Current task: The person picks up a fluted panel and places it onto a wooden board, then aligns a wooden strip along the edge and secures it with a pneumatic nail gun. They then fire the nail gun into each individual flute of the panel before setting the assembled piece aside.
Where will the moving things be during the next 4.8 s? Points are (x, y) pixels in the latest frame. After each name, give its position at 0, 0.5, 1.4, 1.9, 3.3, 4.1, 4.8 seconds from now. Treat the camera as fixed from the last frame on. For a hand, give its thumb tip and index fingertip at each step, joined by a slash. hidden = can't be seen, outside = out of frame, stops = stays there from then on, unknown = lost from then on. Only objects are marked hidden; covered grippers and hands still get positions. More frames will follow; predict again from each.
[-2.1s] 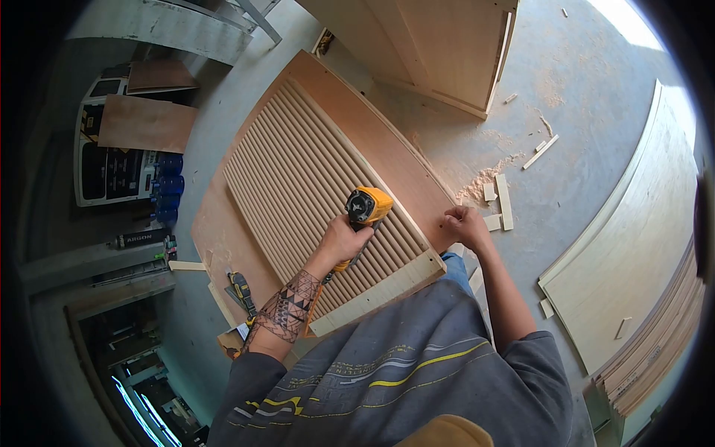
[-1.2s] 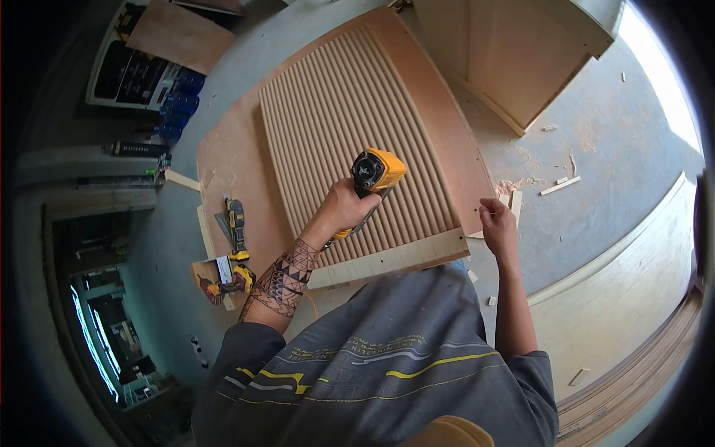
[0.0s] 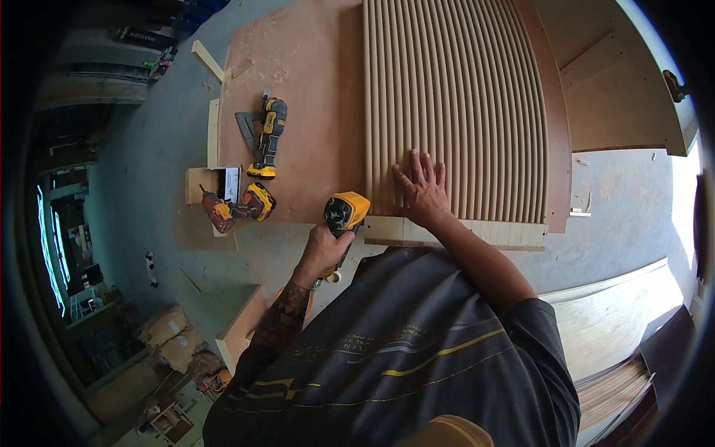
yellow pneumatic nail gun: (344, 221) (343, 219) (314, 49) outside (340, 1) (336, 37) (331, 90)
left hand: (350, 233)/(347, 225) (350, 231)/(347, 224) (322, 47)/(321, 55) outside (347, 1)/(346, 8) (342, 38)/(342, 46) (342, 90)/(338, 100)
right hand: (398, 211)/(396, 166) (399, 210)/(396, 166) (393, 138)/(404, 101) stops

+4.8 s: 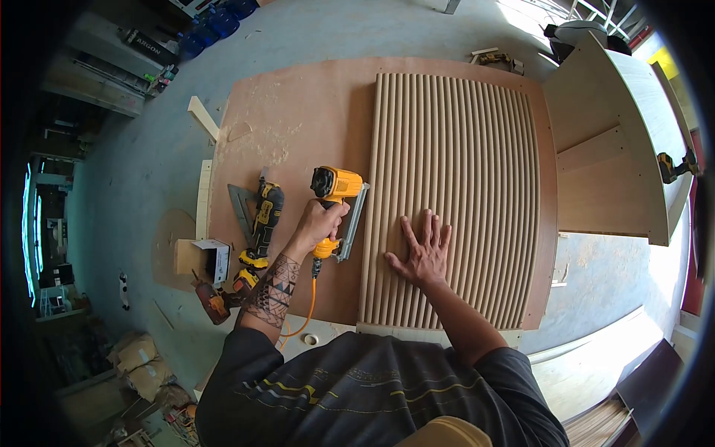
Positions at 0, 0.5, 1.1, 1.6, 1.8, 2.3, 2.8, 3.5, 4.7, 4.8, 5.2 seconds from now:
yellow pneumatic nail gun: (336, 203) (335, 207) (336, 207) (334, 280) (336, 282) (354, 246) (435, 75) (422, 72) (458, 75) (460, 73) (498, 81)
left hand: (347, 206)/(342, 216) (347, 210)/(343, 219) (346, 214)/(344, 221) (341, 288)/(343, 287) (343, 288)/(342, 294) (362, 252)/(356, 260) (444, 78)/(439, 82) (431, 73)/(427, 78) (465, 79)/(461, 82) (469, 78)/(463, 81) (505, 86)/(501, 90)

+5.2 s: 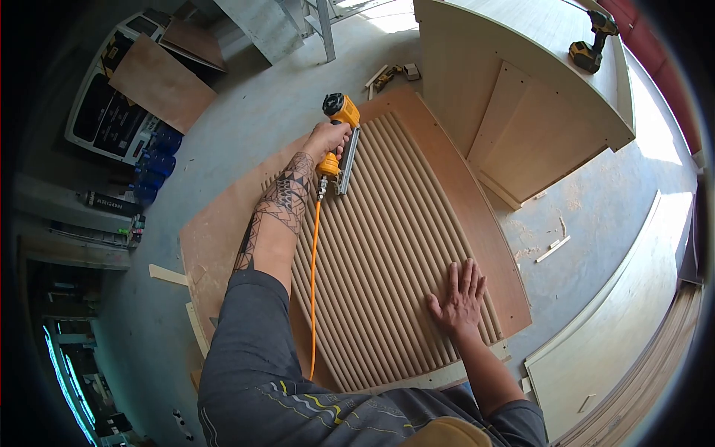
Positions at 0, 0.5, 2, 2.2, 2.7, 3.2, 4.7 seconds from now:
yellow pneumatic nail gun: (340, 132) (339, 135) (451, 370) (432, 379) (417, 386) (401, 394) (355, 409)
left hand: (349, 130)/(347, 137) (349, 135)/(347, 143) (453, 382)/(443, 374) (440, 390)/(434, 385) (426, 395)/(420, 387) (412, 400)/(409, 397) (364, 410)/(364, 416)

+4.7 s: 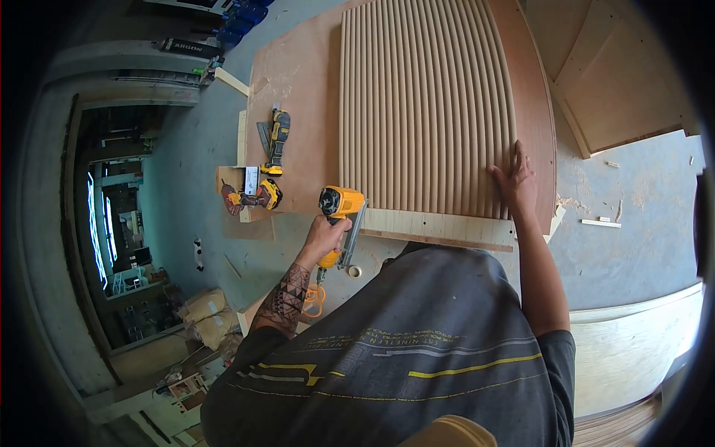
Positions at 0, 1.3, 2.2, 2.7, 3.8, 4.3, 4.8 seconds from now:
yellow pneumatic nail gun: (341, 217) (347, 91) (372, 80) (389, 79) (436, 79) (357, 179) (304, 249)
left hand: (348, 222)/(345, 229) (352, 94)/(348, 103) (377, 86)/(373, 95) (392, 86)/(388, 94) (440, 86)/(428, 98) (365, 198)/(365, 179) (293, 290)/(278, 273)
right hand: (492, 169)/(520, 141) (495, 171)/(522, 145) (494, 170)/(520, 145) (493, 170)/(520, 145) (490, 170)/(518, 143) (392, 203)/(400, 187) (301, 238)/(300, 240)

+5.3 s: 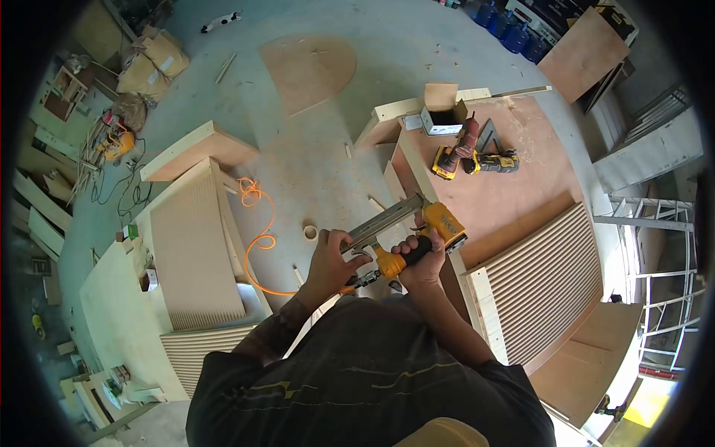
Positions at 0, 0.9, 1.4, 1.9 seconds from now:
yellow pneumatic nail gun: (416, 235) (482, 216) (416, 162) (316, 45)
left hand: (367, 260)/(346, 239) (428, 233)/(432, 203) (352, 200)/(342, 178) (264, 108)/(255, 97)
right hand: (435, 229)/(420, 223) (495, 218)/(481, 208) (423, 154)/(411, 146) (323, 38)/(316, 39)

